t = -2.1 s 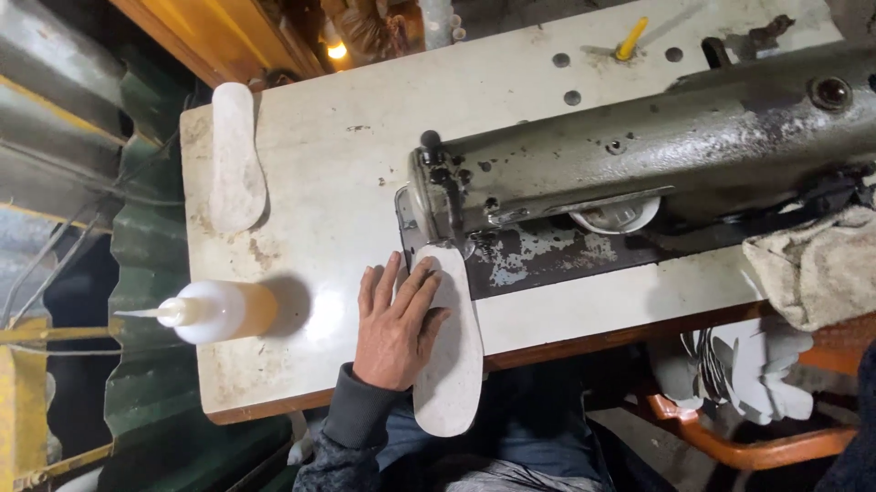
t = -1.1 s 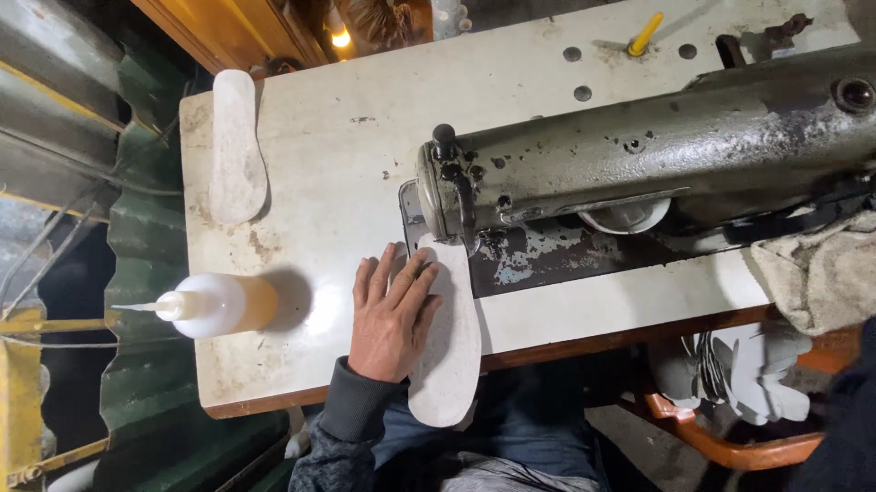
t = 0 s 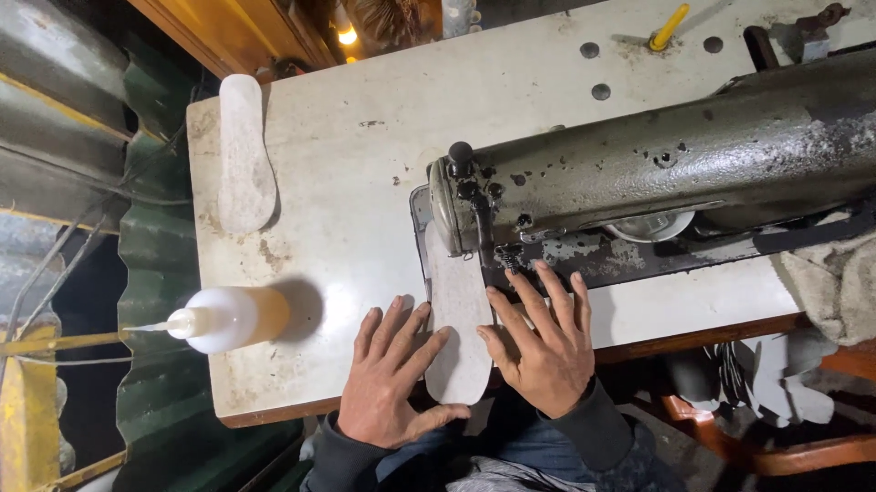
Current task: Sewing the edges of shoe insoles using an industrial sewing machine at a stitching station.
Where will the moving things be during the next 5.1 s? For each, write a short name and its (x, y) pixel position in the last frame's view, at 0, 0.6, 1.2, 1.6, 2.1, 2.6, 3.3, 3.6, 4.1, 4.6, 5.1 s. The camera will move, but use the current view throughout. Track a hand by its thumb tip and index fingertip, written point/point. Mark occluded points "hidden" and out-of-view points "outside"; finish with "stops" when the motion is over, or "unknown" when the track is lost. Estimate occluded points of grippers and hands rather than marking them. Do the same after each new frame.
white shoe insole: (457, 301) (454, 286) (456, 270) (459, 268) (457, 267) (455, 263) (443, 258) (441, 258) (423, 212) (417, 202) (401, 204)
left hand: (470, 414)/(448, 327) (464, 390)/(442, 321) (463, 369)/(441, 315) (462, 359)/(444, 311) (463, 349)/(445, 300) (459, 334)/(440, 289) (454, 314)/(434, 277) (454, 314)/(430, 272) (435, 289)/(428, 260) (450, 282)/(434, 243) (449, 280)/(431, 241)
right hand: (481, 325)/(489, 293) (483, 326)/(490, 299) (486, 324)/(491, 298) (493, 325)/(492, 297) (487, 311)/(495, 286) (479, 315)/(489, 284) (479, 317)/(483, 295) (478, 316)/(482, 292) (468, 316)/(480, 280) (461, 313)/(478, 274) (461, 315)/(478, 272)

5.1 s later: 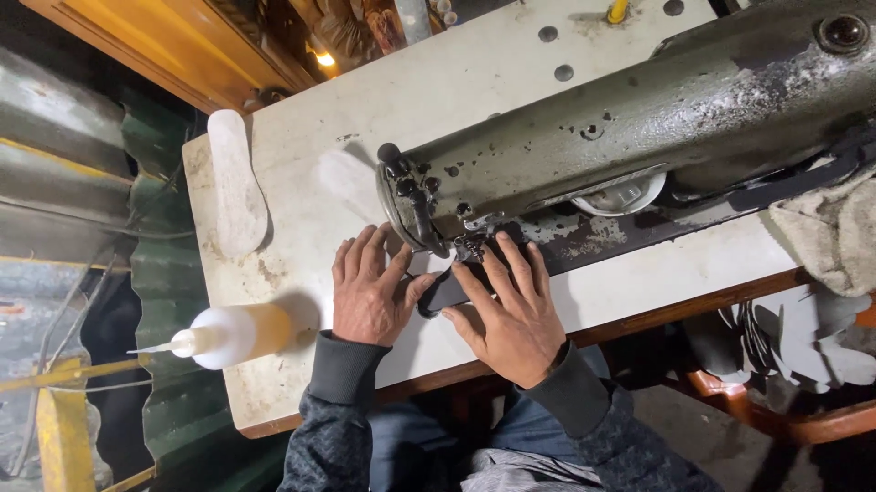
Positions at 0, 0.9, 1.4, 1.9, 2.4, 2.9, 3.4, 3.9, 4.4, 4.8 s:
white shoe insole: (376, 212) (362, 279) (391, 300) (426, 315) (439, 309) (445, 299) (441, 286) (437, 273) (433, 265) (432, 263)
left hand: (434, 279)/(414, 243) (441, 299)/(420, 265) (449, 332)/(425, 285) (463, 363)/(435, 324) (470, 376)/(452, 337) (483, 375)/(461, 334) (487, 370)/(458, 322) (479, 351)/(449, 309) (477, 336)/(444, 293) (465, 322)/(437, 283)
right hand: (445, 312)/(457, 268) (449, 310)/(460, 270) (453, 310)/(463, 272) (467, 302)/(463, 275) (468, 300)/(463, 277) (481, 296)/(469, 284) (476, 297)/(472, 283) (471, 301)/(471, 284) stops

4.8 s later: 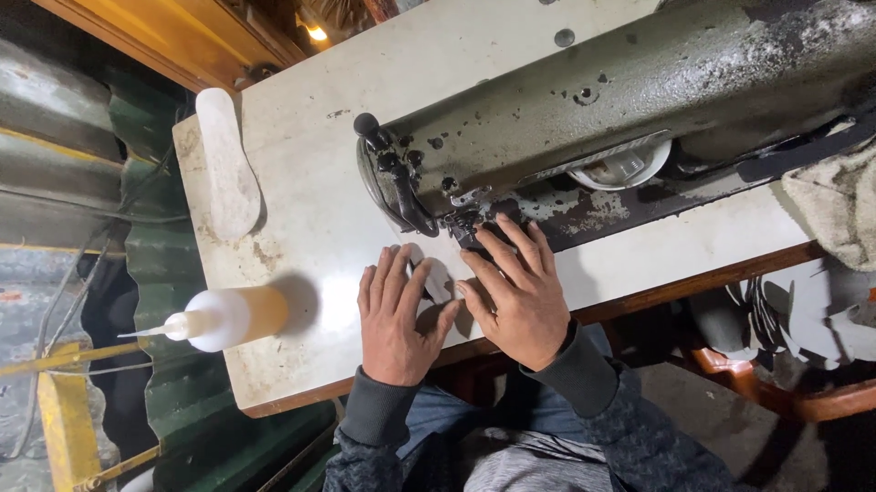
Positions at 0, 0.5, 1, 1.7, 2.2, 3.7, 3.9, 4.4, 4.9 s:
white shoe insole: (424, 242) (426, 241) (415, 189) (407, 167) (363, 202) (439, 281) (436, 279) (428, 263) (427, 254)
left hand: (460, 301)/(430, 262) (455, 288)/(421, 252) (445, 271)/(414, 236) (439, 254)/(417, 218) (446, 270)/(411, 235) (476, 372)/(452, 322) (469, 374)/(449, 329) (452, 361)/(434, 322) (448, 350)/(428, 314)

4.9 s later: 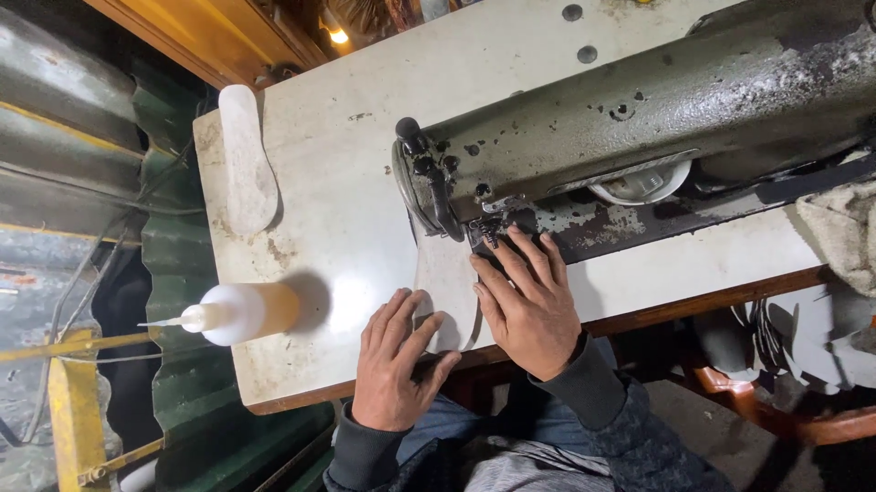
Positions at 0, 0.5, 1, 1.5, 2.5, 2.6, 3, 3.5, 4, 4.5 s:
white shoe insole: (443, 257) (442, 253) (440, 253) (438, 240) (415, 207) (415, 206) (413, 204) (411, 206) (404, 201) (399, 194)
left hand: (459, 353)/(441, 316) (444, 341)/(438, 304) (442, 326)/(436, 302) (442, 319)/(436, 297) (436, 292)/(431, 266) (438, 290)/(430, 266) (438, 284)/(431, 256) (439, 280)/(432, 252) (441, 274)/(428, 239) (442, 267)/(418, 226)
right hand: (477, 286)/(473, 259) (477, 286)/(475, 259) (477, 292)/(477, 264) (475, 292)/(475, 262) (470, 284)/(470, 251) (469, 281)/(470, 250) (473, 281)/(470, 251) (477, 286)/(473, 257) (467, 292)/(472, 256) (462, 298)/(472, 251)

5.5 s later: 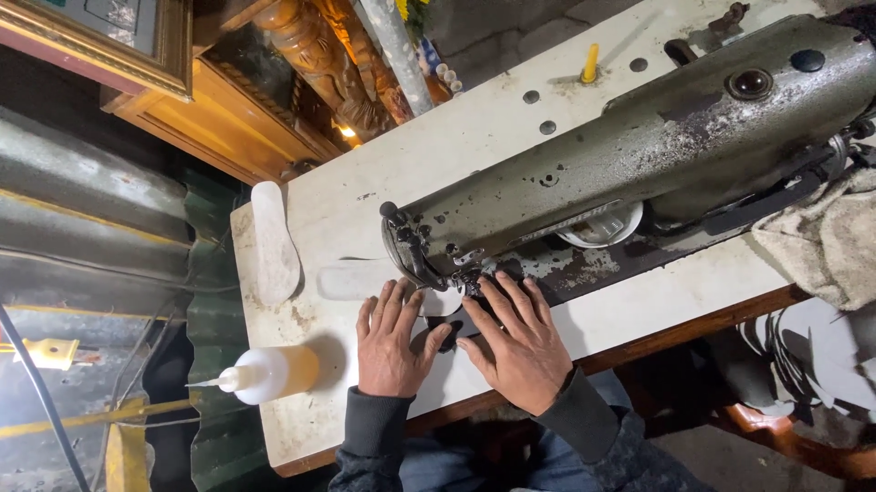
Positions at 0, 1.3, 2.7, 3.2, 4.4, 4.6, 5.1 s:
white shoe insole: (383, 283) (407, 332) (451, 336) (451, 325) (445, 305) (445, 305) (437, 299)
left hand: (447, 327)/(421, 293) (438, 387)/(405, 353) (487, 414)/(468, 386) (490, 402)/(468, 367) (476, 370)/(454, 335) (474, 366)/(452, 333) (463, 354)/(443, 326)
right hand: (462, 342)/(465, 298) (464, 341)/(467, 299) (481, 334)/(470, 305) (489, 333)/(470, 306) (473, 346)/(469, 302) stops

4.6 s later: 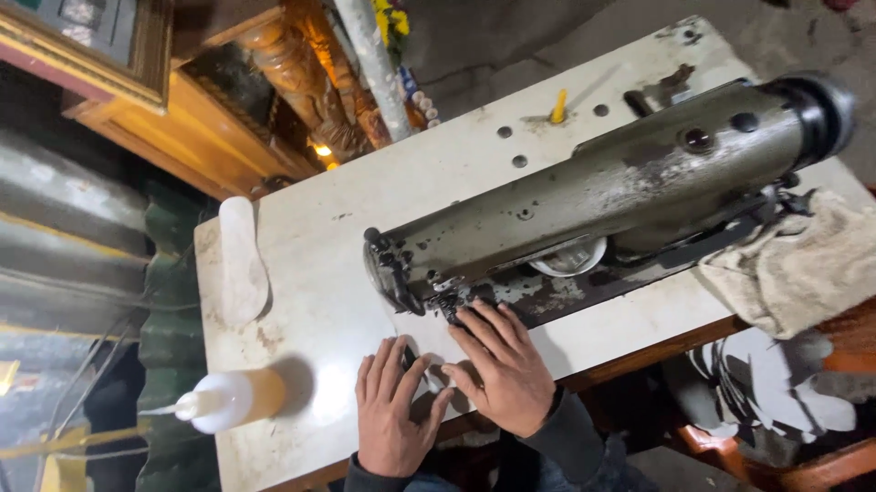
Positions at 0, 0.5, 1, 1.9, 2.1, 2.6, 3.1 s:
white shoe insole: (422, 328) (415, 322) (412, 299) (407, 275) (405, 272) (400, 263) (367, 281)
left hand: (449, 391)/(428, 357) (438, 379)/(420, 349) (429, 365)/(411, 339) (427, 350)/(407, 321) (431, 348)/(404, 316) (434, 342)/(406, 290) (399, 331)/(394, 316)

